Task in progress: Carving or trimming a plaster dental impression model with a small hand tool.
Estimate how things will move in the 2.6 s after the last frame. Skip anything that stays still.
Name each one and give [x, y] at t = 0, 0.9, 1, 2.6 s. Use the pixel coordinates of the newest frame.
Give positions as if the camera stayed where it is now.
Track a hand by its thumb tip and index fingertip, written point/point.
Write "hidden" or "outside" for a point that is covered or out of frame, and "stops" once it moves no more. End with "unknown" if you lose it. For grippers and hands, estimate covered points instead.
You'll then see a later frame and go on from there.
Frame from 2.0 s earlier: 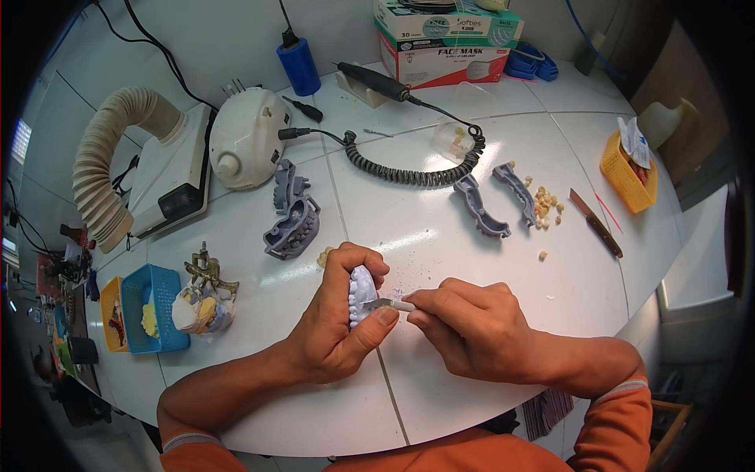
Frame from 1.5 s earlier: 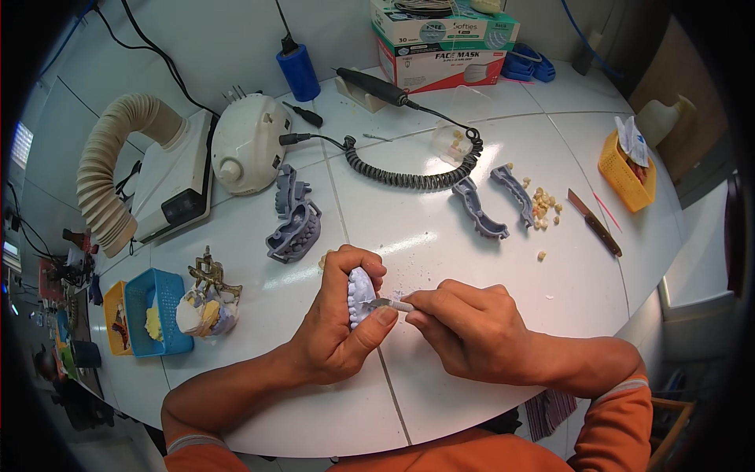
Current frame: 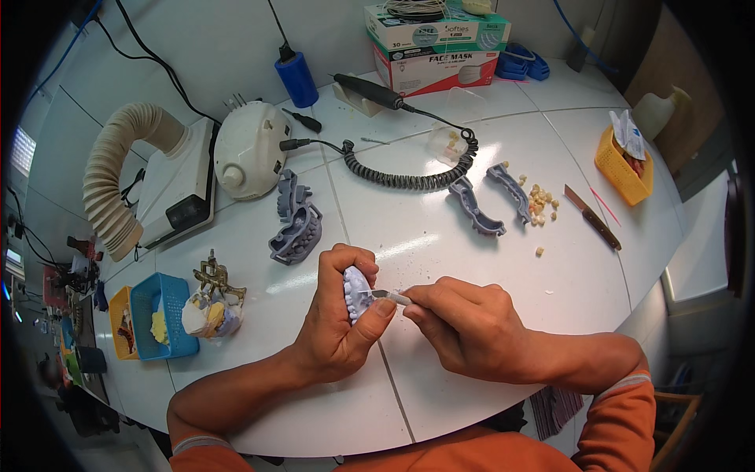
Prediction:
left hand: [389, 305]/[371, 267] [398, 322]/[375, 266] stops

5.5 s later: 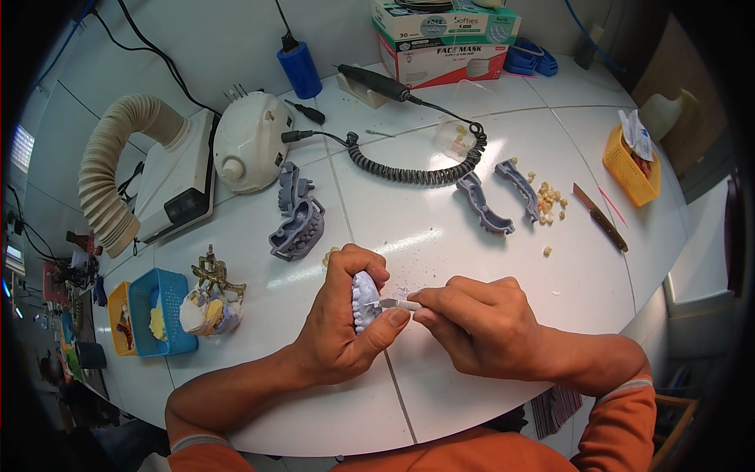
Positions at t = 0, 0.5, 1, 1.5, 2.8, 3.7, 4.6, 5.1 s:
small carving scalpel: [407, 304] [406, 304] [407, 304] [407, 302] [407, 301] [439, 254] [457, 225] [430, 277]
left hand: [401, 315]/[380, 272] [401, 313]/[379, 273] [401, 314]/[379, 276] [403, 312]/[380, 276] [404, 309]/[379, 279] [397, 302]/[371, 257] [406, 314]/[394, 234] [402, 309]/[391, 251]
right hand: [418, 318]/[425, 304] [417, 318]/[424, 304] [424, 313]/[420, 300] [419, 316]/[423, 304] [418, 313]/[424, 302] [456, 261]/[458, 254] [466, 236]/[467, 232] [439, 291]/[440, 285]

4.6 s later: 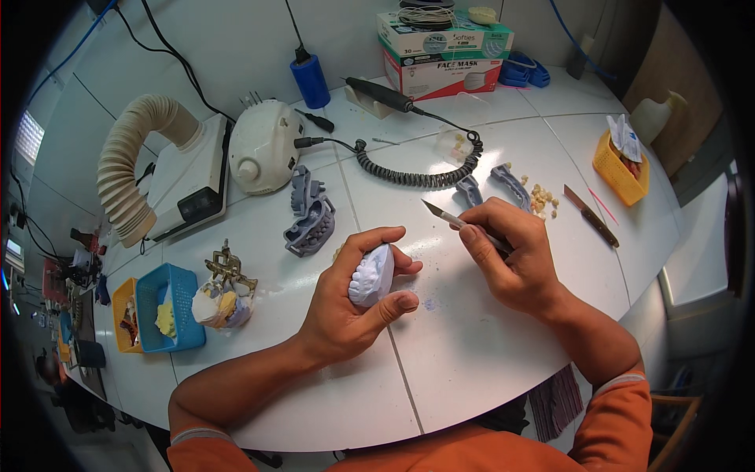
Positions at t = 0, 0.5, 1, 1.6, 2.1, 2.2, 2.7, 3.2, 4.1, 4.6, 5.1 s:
pale blue plaster dental model: [372, 276] [374, 284] [375, 293] [376, 293] [378, 289] [380, 288] [378, 288] [376, 289] [375, 293] stops
small carving scalpel: [458, 222] [434, 268] [416, 298] [413, 302] [414, 300] [414, 300] [414, 298] [412, 299] [411, 304] stops
left hand: [413, 301]/[400, 231] [409, 299]/[398, 245] [415, 312]/[400, 259] [411, 313]/[403, 259] [406, 312]/[404, 242] [406, 313]/[404, 239] [402, 309]/[403, 252] [403, 307]/[399, 257] [404, 313]/[395, 264] stops
right hand: [465, 231]/[466, 229] [443, 280]/[443, 276] [426, 311]/[442, 305] [423, 316]/[438, 308] [424, 314]/[441, 308] [425, 313]/[442, 307] [424, 311]/[443, 306] [424, 311]/[437, 305] [420, 318]/[436, 310] stops

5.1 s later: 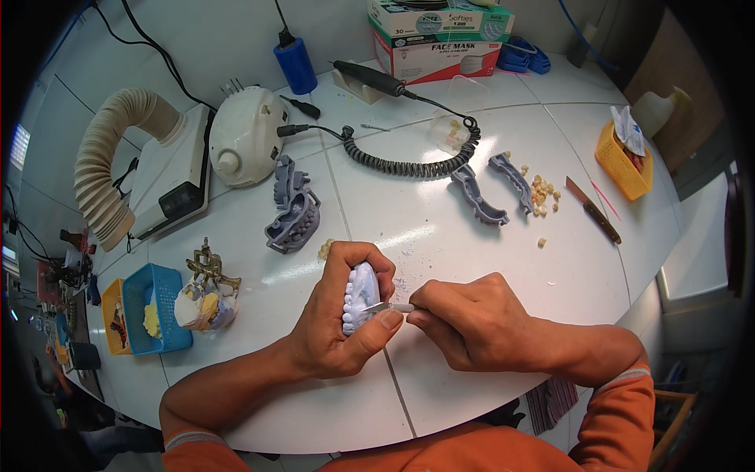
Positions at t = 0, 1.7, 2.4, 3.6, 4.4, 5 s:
right hand: [411, 322]/[430, 315] [412, 316]/[429, 311] [413, 311]/[431, 307] [409, 319]/[417, 309] stops

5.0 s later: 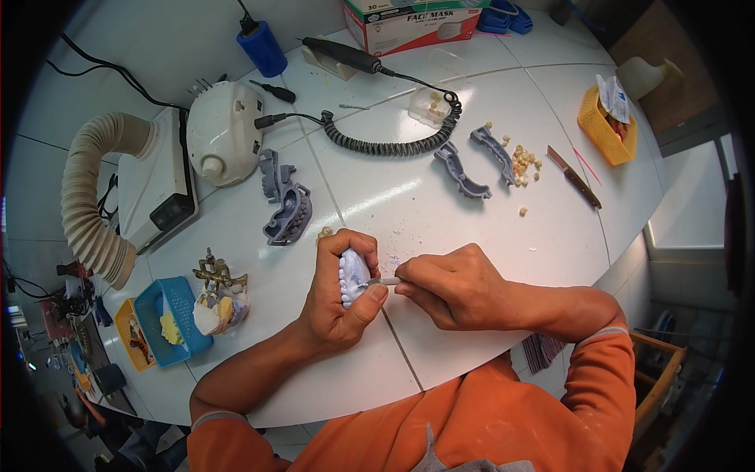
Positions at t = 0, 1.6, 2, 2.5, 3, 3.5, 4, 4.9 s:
small carving scalpel: [389, 281] [387, 277] [387, 276] [388, 278] [388, 278] [387, 279] [387, 280] [405, 242]
right hand: [404, 292]/[410, 283] [397, 289]/[413, 285] [397, 288]/[414, 282] [398, 288]/[413, 284] [399, 291]/[414, 284] [397, 291]/[412, 284] [397, 291]/[412, 284] [420, 252]/[418, 235]

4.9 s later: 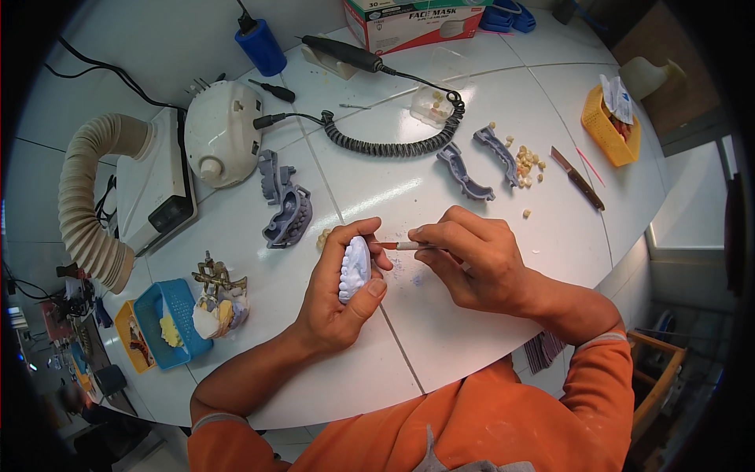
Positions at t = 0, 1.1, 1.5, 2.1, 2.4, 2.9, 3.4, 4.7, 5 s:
pale blue plaster dental model: [355, 268] [353, 277] [354, 278] [353, 278] [352, 281] [351, 280] [350, 282] [354, 277] [360, 268]
small carving scalpel: [407, 245] [389, 279] [386, 283] [386, 281] [384, 284] [382, 284] [381, 285] [394, 266] [408, 245]
left hand: [381, 285]/[374, 223] [385, 290]/[364, 243] [384, 291]/[365, 245] [383, 288]/[366, 247] [382, 290]/[365, 255] [382, 289]/[363, 255] [380, 294]/[362, 260] [386, 289]/[367, 246] [391, 283]/[380, 220]
right hand: [422, 255]/[420, 238] [403, 291]/[397, 276] [398, 295]/[399, 281] [397, 293]/[399, 279] [398, 294]/[396, 279] [399, 295]/[391, 278] [399, 299]/[388, 279] [406, 281]/[398, 266] [419, 260]/[407, 241]

